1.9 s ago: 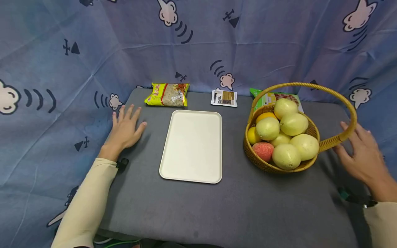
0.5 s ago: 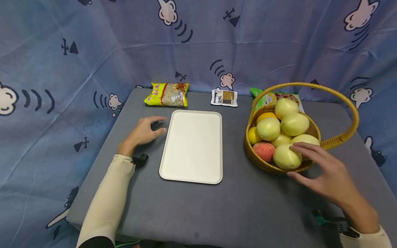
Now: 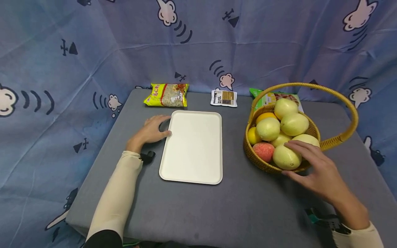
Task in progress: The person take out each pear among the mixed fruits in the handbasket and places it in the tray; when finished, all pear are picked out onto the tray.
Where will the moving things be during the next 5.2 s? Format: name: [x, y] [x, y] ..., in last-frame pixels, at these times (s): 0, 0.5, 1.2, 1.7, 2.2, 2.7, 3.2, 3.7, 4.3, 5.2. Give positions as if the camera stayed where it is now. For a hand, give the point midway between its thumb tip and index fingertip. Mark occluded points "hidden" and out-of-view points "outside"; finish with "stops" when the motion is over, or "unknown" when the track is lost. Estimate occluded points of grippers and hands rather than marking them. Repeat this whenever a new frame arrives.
pale green pear: [287, 157] [285, 151] [233, 127] [205, 117] [186, 111] [180, 115] stops
right hand: [291, 157] [290, 151] [238, 127] [210, 116] [191, 109] [185, 112] [187, 111] [196, 124] [242, 145] [293, 128]

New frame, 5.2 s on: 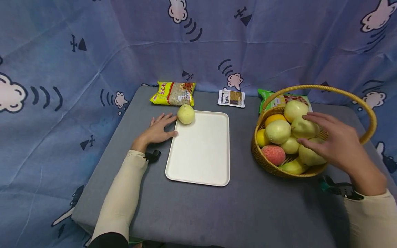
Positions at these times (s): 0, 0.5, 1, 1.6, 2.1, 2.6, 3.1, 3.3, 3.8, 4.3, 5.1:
pale green pear: [305, 127] [304, 128] [305, 124] [264, 118] [230, 112] [210, 109] [205, 112] stops
right hand: [305, 131] [305, 129] [308, 124] [271, 118] [237, 109] [218, 107] [212, 109] [211, 111] [211, 111] [213, 118] [281, 134]

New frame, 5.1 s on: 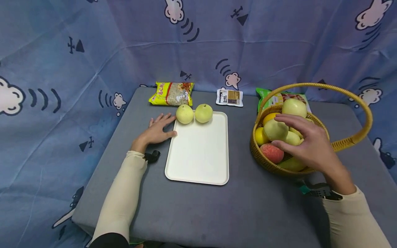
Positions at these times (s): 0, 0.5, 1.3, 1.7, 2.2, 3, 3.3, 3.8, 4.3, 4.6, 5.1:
pale green pear: [276, 130] [275, 128] [263, 125] [231, 123] [203, 123] [186, 129] stops
right hand: [279, 132] [278, 130] [268, 124] [237, 123] [209, 121] [191, 126] [192, 126] [220, 138] [278, 146] [303, 152] [306, 149]

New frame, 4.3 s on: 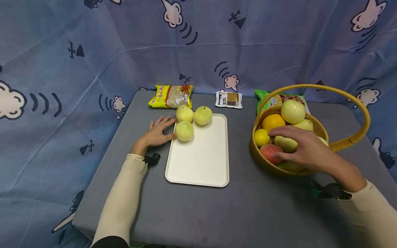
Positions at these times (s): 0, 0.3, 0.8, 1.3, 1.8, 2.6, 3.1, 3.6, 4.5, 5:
pale green pear: [321, 143] [321, 143] [307, 150] [270, 139] [231, 133] [205, 126] [203, 131] stops
right hand: [277, 147] [302, 152] [306, 150] [275, 140] [236, 133] [211, 125] [208, 129] [213, 129] [277, 139] [286, 143]

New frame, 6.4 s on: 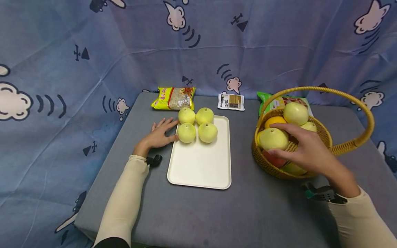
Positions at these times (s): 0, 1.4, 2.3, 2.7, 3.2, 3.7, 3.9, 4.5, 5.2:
pale green pear: [274, 140] [191, 151] [184, 151] stops
pale green pear: [296, 114] [296, 114] [296, 114] [296, 114] [296, 114] [294, 114] [293, 113] [293, 117] [254, 143]
right hand: [276, 140] [195, 151] [202, 148] [238, 141] [292, 112] [298, 111] [296, 110] [296, 114] [259, 141]

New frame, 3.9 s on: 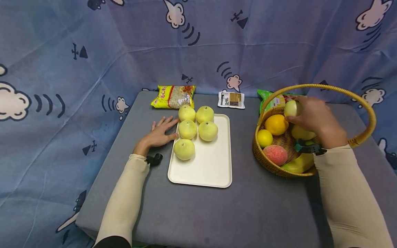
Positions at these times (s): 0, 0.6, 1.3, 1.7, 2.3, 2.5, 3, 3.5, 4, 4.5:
pale green pear: [294, 111] [294, 115] [255, 141] [225, 149] [210, 149] [207, 151] stops
right hand: [297, 108] [297, 112] [259, 140] [230, 148] [214, 148] [211, 151] [210, 150] [223, 149] [264, 139] [295, 126]

